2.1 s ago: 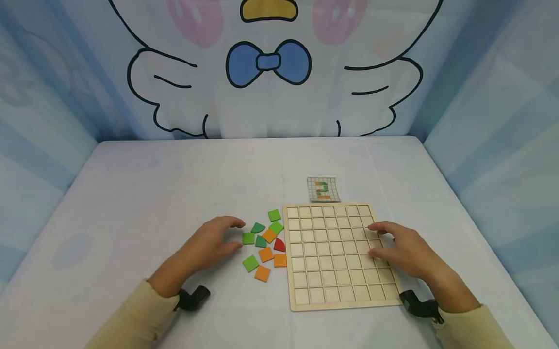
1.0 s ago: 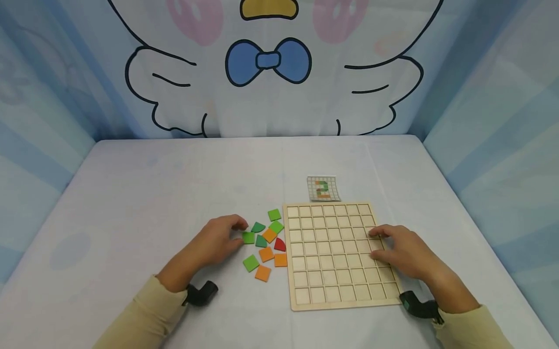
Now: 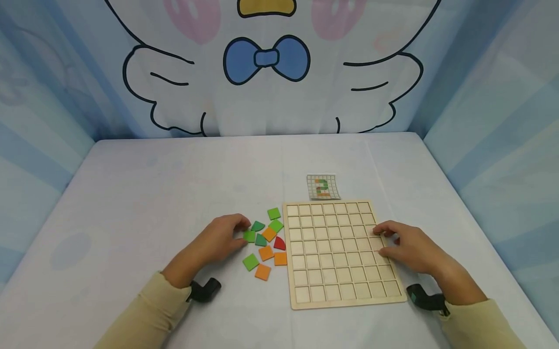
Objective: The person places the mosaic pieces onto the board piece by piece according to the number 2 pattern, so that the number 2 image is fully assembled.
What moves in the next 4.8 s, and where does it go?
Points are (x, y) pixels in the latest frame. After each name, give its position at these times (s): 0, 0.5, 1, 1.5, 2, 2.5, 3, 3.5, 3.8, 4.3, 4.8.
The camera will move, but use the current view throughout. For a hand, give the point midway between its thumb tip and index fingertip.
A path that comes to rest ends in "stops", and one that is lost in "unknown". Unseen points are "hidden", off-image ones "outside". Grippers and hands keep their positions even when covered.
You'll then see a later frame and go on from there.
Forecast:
light green square tile: (250, 237) (250, 234) (251, 232) (266, 225) (285, 218) (297, 216) (310, 215) (315, 215) (318, 218) stops
left hand: (251, 235) (250, 233) (253, 232) (267, 225) (286, 217) (298, 215) (310, 214) (316, 212) (320, 215) stops

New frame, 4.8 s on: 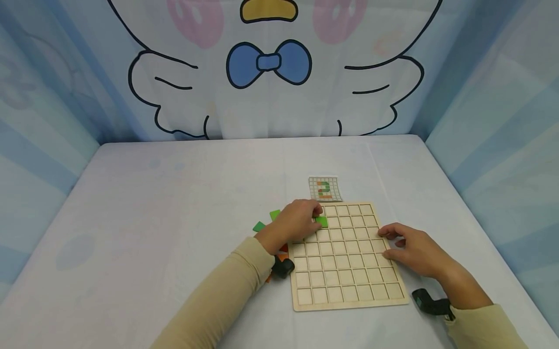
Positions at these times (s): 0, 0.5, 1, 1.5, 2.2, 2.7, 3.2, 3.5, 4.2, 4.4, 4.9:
left hand: (322, 219) (323, 219) (315, 214) (291, 217) (271, 216) (276, 213) stops

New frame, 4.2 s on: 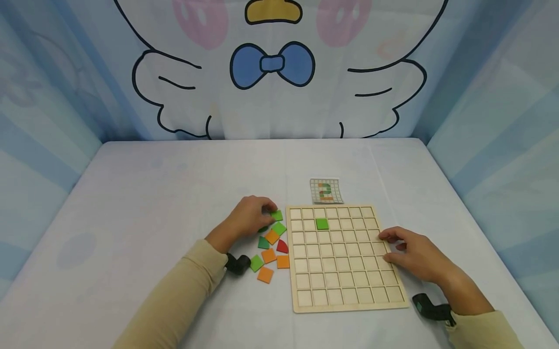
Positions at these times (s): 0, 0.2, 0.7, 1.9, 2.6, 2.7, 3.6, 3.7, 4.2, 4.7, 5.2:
light green square tile: (277, 215) (276, 215) (278, 213) (317, 208) (331, 214) (332, 215) (334, 221) stops
left hand: (278, 215) (278, 214) (279, 212) (316, 206) (331, 210) (332, 212) (335, 218) stops

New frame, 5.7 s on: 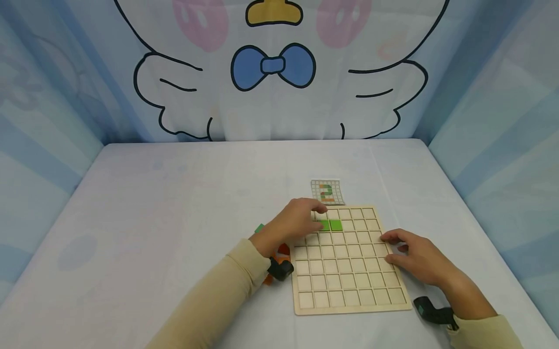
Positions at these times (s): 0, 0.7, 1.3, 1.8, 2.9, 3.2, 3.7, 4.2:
dark green quarter-circle tile: (260, 229) (260, 229) (260, 229) (261, 227) (259, 228) (259, 227) (261, 226) (277, 217)
left hand: (326, 218) (291, 218) (270, 226) (265, 228) (262, 226) (261, 226) (264, 225) (279, 216)

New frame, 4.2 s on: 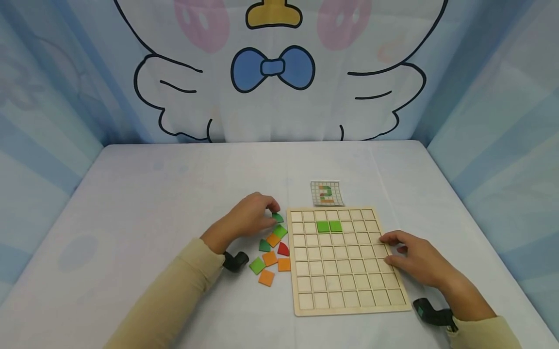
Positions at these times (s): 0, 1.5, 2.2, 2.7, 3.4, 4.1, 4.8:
dark green quarter-circle tile: (277, 218) (343, 221) (347, 226) stops
left hand: (279, 217) (344, 217) (348, 221) (350, 223) (349, 223) (344, 220) (320, 217)

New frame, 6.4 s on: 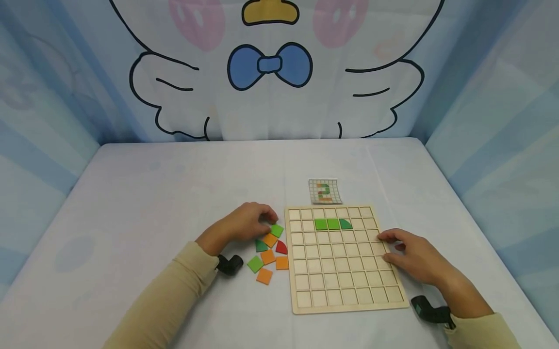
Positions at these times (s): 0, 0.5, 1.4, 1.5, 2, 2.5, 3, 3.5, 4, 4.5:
light green square tile: (276, 230) (276, 227) (276, 224) (275, 224) (289, 223) (314, 228) (332, 231) (340, 230) (345, 234) (348, 235)
left hand: (275, 225) (275, 224) (276, 223) (275, 222) (289, 221) (314, 225) (332, 227) (339, 227) (345, 230) (348, 232)

